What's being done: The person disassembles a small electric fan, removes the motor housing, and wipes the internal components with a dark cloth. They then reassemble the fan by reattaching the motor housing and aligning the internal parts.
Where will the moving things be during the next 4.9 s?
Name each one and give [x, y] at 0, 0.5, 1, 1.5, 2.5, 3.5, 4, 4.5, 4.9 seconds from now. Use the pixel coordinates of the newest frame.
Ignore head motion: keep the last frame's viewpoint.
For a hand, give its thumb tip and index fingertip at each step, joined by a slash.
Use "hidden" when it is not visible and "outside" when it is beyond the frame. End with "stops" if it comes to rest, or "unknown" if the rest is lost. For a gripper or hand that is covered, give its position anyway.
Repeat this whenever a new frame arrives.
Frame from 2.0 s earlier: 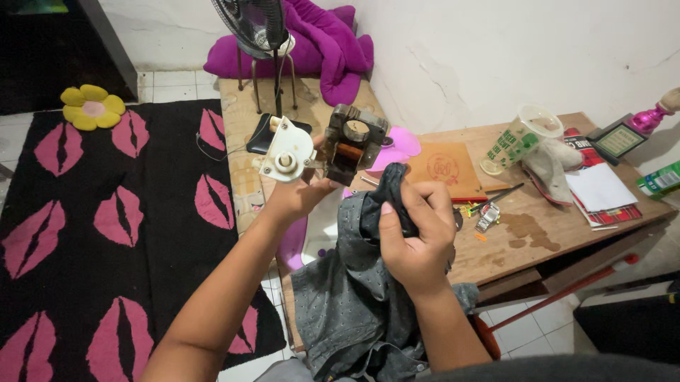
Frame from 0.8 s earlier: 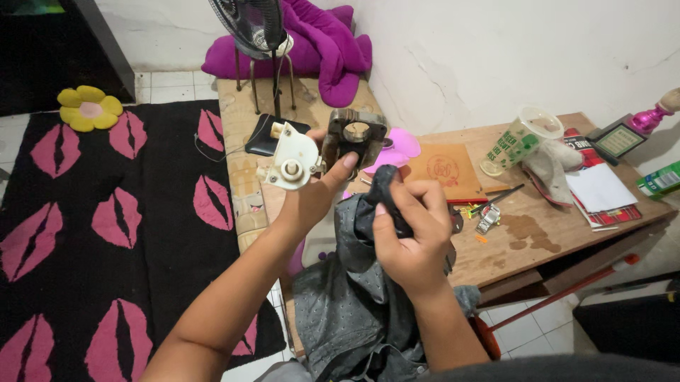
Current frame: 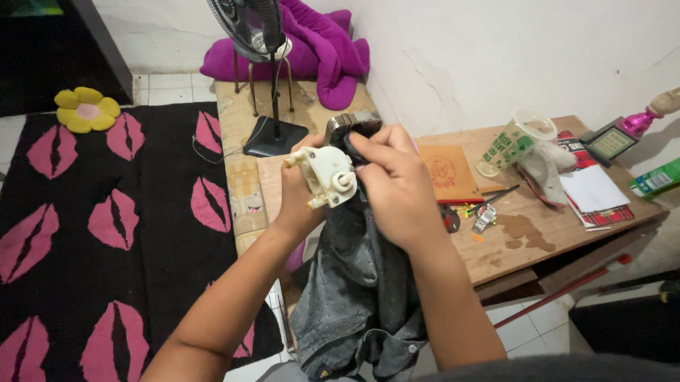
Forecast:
dark gray dotted cloth: [357, 292] [367, 298] [368, 292] [374, 291] [379, 295] [383, 281] [378, 307] [369, 302] [365, 301]
small fan's metal motor head: [352, 132] [345, 134] [346, 138] [343, 142] [342, 140] [343, 140] [343, 148] [346, 145] [348, 143]
white plastic gearbox housing: [328, 175] [312, 179] [312, 178] [302, 178] [307, 179] [308, 175] [261, 154] [264, 152] [267, 151]
left hand: [352, 178]/[328, 141] [343, 176]/[329, 142] [348, 170]/[331, 141] [344, 166]/[330, 139] [342, 176]/[325, 145] [347, 155]/[327, 143] [317, 155]/[328, 143] [321, 157]/[327, 144] [323, 156]/[329, 142]
right hand: [363, 166]/[348, 138] [358, 171]/[349, 148] [378, 179]/[366, 150] [391, 194]/[381, 164] [367, 173]/[351, 145] [414, 188]/[408, 162] [365, 203]/[368, 174] [353, 190]/[369, 194] [350, 184]/[351, 152]

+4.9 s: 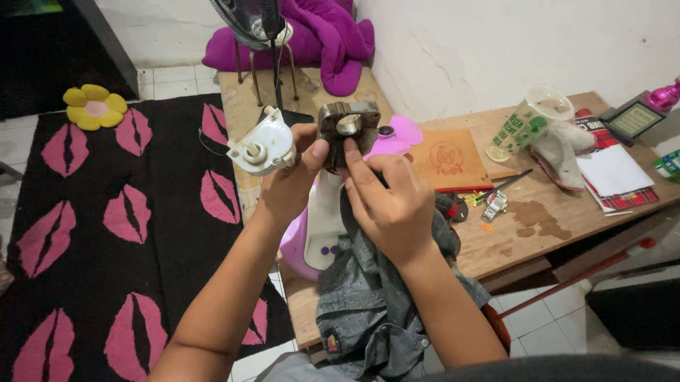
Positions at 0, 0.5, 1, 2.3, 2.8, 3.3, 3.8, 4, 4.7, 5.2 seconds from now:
dark gray dotted cloth: [369, 297] [374, 291] [378, 292] [381, 293] [376, 285] [372, 287] [372, 289] [372, 289] [382, 272] [371, 286]
white plastic gearbox housing: [263, 144] [262, 146] [258, 148] [257, 146] [270, 157] [271, 156] [274, 157] [274, 158] [292, 170] [298, 177]
left hand: [322, 147]/[328, 131] [327, 148]/[330, 131] [343, 157]/[328, 134] [319, 161]/[329, 132] [320, 154]/[329, 133] [321, 154]/[328, 132] [330, 156]/[330, 131] [337, 157]/[331, 129] [353, 154]/[326, 136] [351, 164]/[328, 140]
right hand: [350, 176]/[348, 142] [354, 183]/[354, 169] [351, 193]/[351, 185] [354, 186]/[347, 167] [355, 178]/[347, 156] [353, 169]/[350, 146] [348, 165]/[352, 145] [351, 160]/[359, 141] [404, 164]/[426, 149] [346, 164]/[346, 143]

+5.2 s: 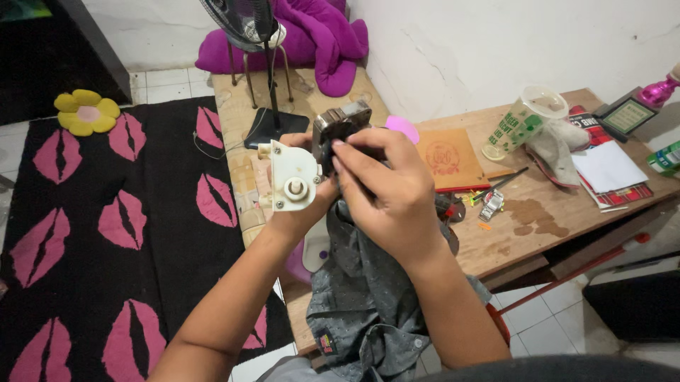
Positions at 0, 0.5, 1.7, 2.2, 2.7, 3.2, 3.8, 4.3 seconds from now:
dark gray dotted cloth: [367, 286] [369, 274] [354, 292] [351, 297] [354, 300] [358, 295] [363, 307] [364, 293]
small fan's metal motor head: [340, 129] [341, 122] [337, 135] stops
white plastic gearbox housing: [292, 177] [300, 176] [288, 186] [291, 190] [286, 191] [288, 184] stops
left hand: [346, 164]/[322, 141] [337, 173]/[320, 136] [331, 166]/[326, 151] [323, 167]/[311, 151] [318, 162]/[311, 156] [333, 184]/[321, 153] [330, 166]/[316, 157] [334, 178]/[321, 152]
right hand: [340, 164]/[339, 143] [343, 142]/[335, 119] [339, 176]/[347, 164] [330, 184]/[339, 176] [331, 188]/[336, 174] [338, 190]/[345, 179] [331, 194]/[336, 174] [353, 187]/[354, 176]

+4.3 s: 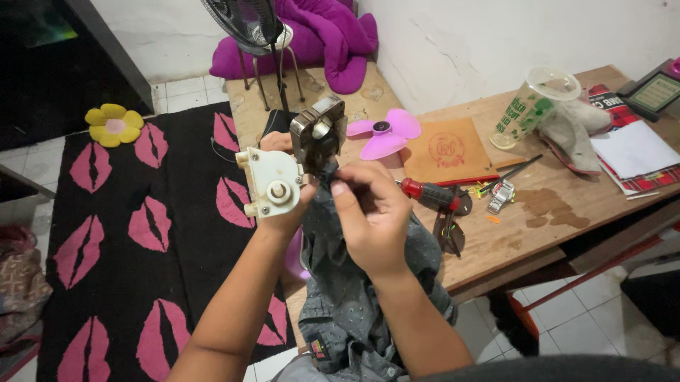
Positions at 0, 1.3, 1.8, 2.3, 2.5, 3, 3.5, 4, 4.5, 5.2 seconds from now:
dark gray dotted cloth: [348, 292] [361, 293] [359, 276] [391, 254] [388, 263] [386, 277] [407, 258] [395, 286] [476, 293] [625, 158]
white plastic gearbox housing: [273, 181] [283, 186] [276, 190] [280, 188] [280, 189] [282, 190] [287, 188] stops
left hand: [323, 174]/[308, 149] [328, 183]/[296, 148] [327, 167]/[295, 141] [326, 169]/[292, 140] [325, 163]/[296, 139] [325, 165]/[305, 140] [324, 257]/[303, 248] [365, 289]/[371, 264] [457, 307]/[498, 276] [468, 231]/[470, 215]
right hand: [335, 183]/[335, 172] [334, 186]/[332, 172] [378, 182]/[364, 171] [416, 129]/[414, 116] [390, 144]/[389, 129] [349, 166]/[329, 140] [473, 166]/[479, 148] [389, 325]/[411, 256] [530, 309]/[552, 265] outside

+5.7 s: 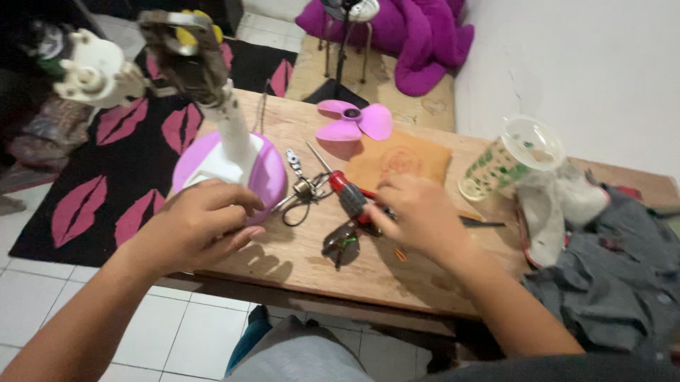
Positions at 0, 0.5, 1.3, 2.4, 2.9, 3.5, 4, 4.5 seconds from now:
small fan's metal motor head: [184, 55] [184, 55] [184, 55] [207, 53] [218, 59] [230, 64] [202, 45] [181, 44]
metal rotor with shaft and bracket: [305, 190] [307, 192] [323, 67] [238, 26] [251, 56] [263, 65] [263, 61] [242, 51]
left hand: [258, 234]/[239, 226] [200, 218]/[202, 208] [94, 93]/[100, 95] [166, 25]/[182, 19] [184, 29]/[197, 14] [205, 26]/[221, 37] outside/[206, 2] [155, 3]/[189, 1]
right hand: [370, 211]/[380, 202] [301, 199]/[294, 180] [296, 68]/[288, 37] [223, 29]/outside [222, 32]/[221, 6] [230, 32]/[221, 15] [206, 43]/[205, 10] [157, 92]/outside

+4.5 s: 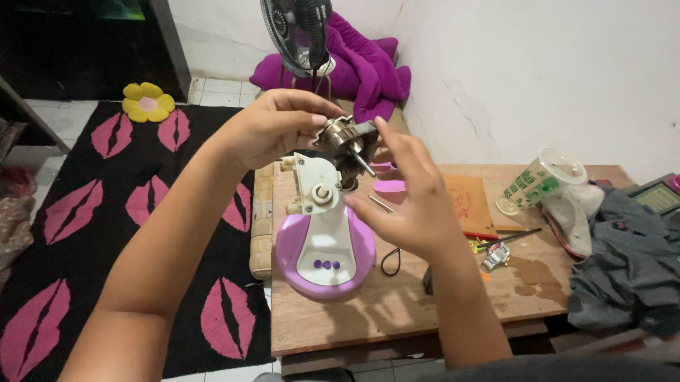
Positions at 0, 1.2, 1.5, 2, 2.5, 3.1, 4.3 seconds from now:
white plastic gearbox housing: [317, 185] [331, 186] [333, 187] [334, 184] [326, 183] [331, 175] [290, 123]
left hand: [322, 118]/[342, 110] [317, 141]/[316, 137] [320, 141]/[320, 135] [319, 139]/[319, 136] [328, 142]/[331, 138] [316, 187]/[298, 128] [269, 135]/[293, 98]
right hand: [351, 195]/[379, 119] [362, 183]/[362, 123] [360, 182]/[363, 125] [359, 181]/[361, 120] [358, 181]/[361, 123] [363, 164]/[344, 124] [347, 169]/[343, 130]

